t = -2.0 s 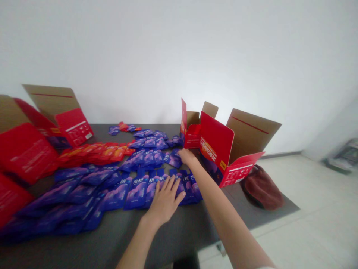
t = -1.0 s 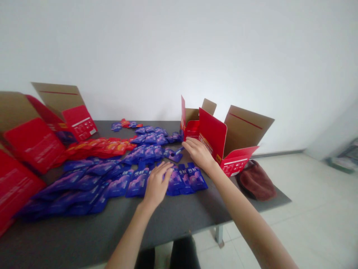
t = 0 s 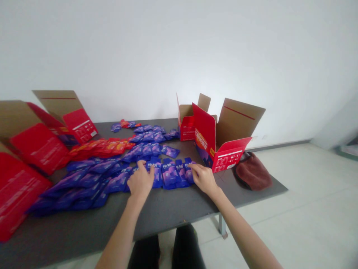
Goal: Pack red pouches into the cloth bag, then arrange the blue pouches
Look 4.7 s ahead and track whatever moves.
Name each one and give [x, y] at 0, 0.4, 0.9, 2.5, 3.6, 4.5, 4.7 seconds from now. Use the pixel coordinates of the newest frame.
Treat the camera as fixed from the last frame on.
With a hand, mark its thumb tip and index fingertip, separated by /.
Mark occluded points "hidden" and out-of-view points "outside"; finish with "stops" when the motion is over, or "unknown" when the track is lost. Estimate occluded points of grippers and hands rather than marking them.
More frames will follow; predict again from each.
blue pouch: [173, 134] [173, 134] [173, 134] [173, 134] [168, 134] [184, 172] [177, 170]
left hand: [153, 166]/[145, 163] [164, 171]/[162, 161] [172, 171]/[168, 160] [173, 175]/[171, 166] [175, 176]/[171, 167] [173, 177]/[170, 168] [170, 175]/[169, 168]
right hand: [194, 170]/[187, 167] [199, 161]/[192, 157] [171, 153]/[170, 147] unknown

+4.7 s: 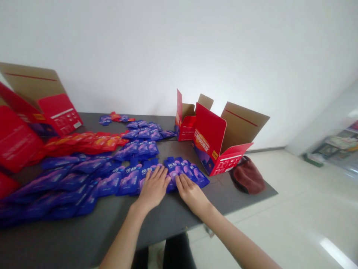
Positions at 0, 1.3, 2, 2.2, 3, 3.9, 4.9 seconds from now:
blue pouch: [168, 134] [162, 133] [171, 134] [175, 145] [177, 169] [178, 169] hidden
left hand: [170, 178]/[168, 169] [168, 177]/[166, 169] [168, 175]/[167, 167] [162, 170]/[164, 161] [175, 172]/[170, 162] [153, 176]/[145, 165] [160, 187]/[152, 167]
right hand: [183, 186]/[176, 177] [162, 138]/[163, 134] [179, 137]/[172, 136] [187, 152]/[177, 146] [184, 165]/[179, 156] [184, 163]/[185, 153] [175, 198]/[175, 171]

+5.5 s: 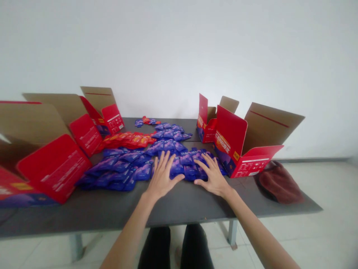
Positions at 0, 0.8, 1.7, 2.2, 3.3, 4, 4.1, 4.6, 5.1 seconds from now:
blue pouch: [143, 171] [146, 171] [159, 168] stops
left hand: [180, 177]/[173, 158] [137, 189]/[135, 180] [171, 180]/[170, 167] [162, 183]/[162, 169] [134, 191]/[138, 184] [144, 189]/[145, 182] [143, 189]/[145, 182] [132, 193]/[135, 188] [133, 194]/[137, 189]
right hand: [193, 181]/[194, 161] [147, 182]/[145, 179] [182, 171]/[181, 166] [167, 164]/[166, 153] [159, 143]/[150, 139] [168, 132]/[164, 130] [165, 139]/[164, 139] [122, 165]/[122, 157] [113, 170]/[119, 162]

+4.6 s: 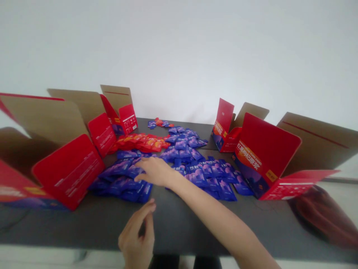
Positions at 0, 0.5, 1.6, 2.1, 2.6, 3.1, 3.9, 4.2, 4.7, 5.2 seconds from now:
blue pouch: [136, 169] [134, 169] [209, 168] [212, 170] hidden hidden hidden hidden hidden hidden
blue pouch: hidden hidden [143, 163] [143, 163] [143, 163] [128, 163] [184, 150] [218, 163] [201, 176] [196, 176]
left hand: [150, 211]/[154, 205] [151, 212]/[156, 206] [169, 210]/[174, 201] [185, 191]/[187, 182] [181, 187]/[183, 174] [135, 229]/[140, 219] [149, 214]/[154, 205] [176, 205]/[181, 196] [184, 202]/[186, 192] [183, 203]/[187, 192]
right hand: [139, 174]/[139, 164] [128, 177]/[134, 168] [223, 174]/[212, 167] [218, 168]/[212, 162] [200, 162]/[198, 153] [124, 175]/[129, 164] [197, 157]/[188, 151] [232, 170]/[223, 160] [207, 181]/[207, 179] [196, 168]/[196, 162]

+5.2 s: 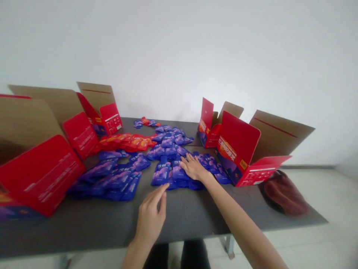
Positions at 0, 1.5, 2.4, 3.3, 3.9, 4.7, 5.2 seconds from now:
blue pouch: [140, 162] [207, 149] [203, 165] hidden hidden hidden hidden
blue pouch: [118, 179] [118, 179] [118, 179] [114, 181] [213, 162] [190, 162] [176, 171]
left hand: [166, 194]/[169, 184] [156, 209]/[162, 202] [154, 209]/[159, 202] [133, 217]/[140, 209] [153, 214]/[158, 207] [165, 213]/[170, 206] [164, 212]/[169, 203]
right hand: [180, 162]/[181, 157] [212, 157]/[206, 148] [200, 159]/[200, 153] [117, 187]/[119, 184] [227, 173]/[218, 161] [196, 159]/[192, 155] [179, 180]/[176, 174]

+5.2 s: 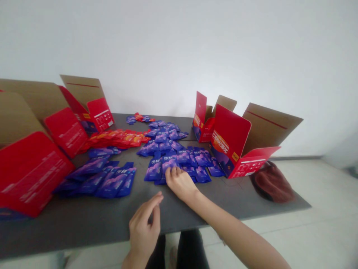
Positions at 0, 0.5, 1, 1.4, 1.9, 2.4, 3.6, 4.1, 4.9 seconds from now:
blue pouch: [170, 167] [162, 166] stops
blue pouch: [90, 168] [90, 168] [90, 168] [88, 170] [120, 159] [192, 156] hidden hidden hidden
blue pouch: [104, 152] [104, 152] [104, 152] [104, 152] [104, 152] [104, 152] [104, 152] [104, 152] [154, 138]
left hand: [156, 207]/[162, 198] [153, 208]/[159, 198] [136, 217]/[143, 209] [130, 216]/[135, 209] [139, 214]/[144, 206] [143, 209]/[147, 202] [130, 216]/[135, 207] [126, 220]/[135, 210] [134, 214]/[139, 205]
right hand: [172, 175]/[169, 169] [154, 171]/[162, 162] [104, 171]/[109, 158] [85, 176]/[91, 173] [128, 153]/[126, 154] [200, 155]/[196, 154] [119, 163]/[121, 156] [84, 164]/[89, 158] [155, 141]/[146, 137]

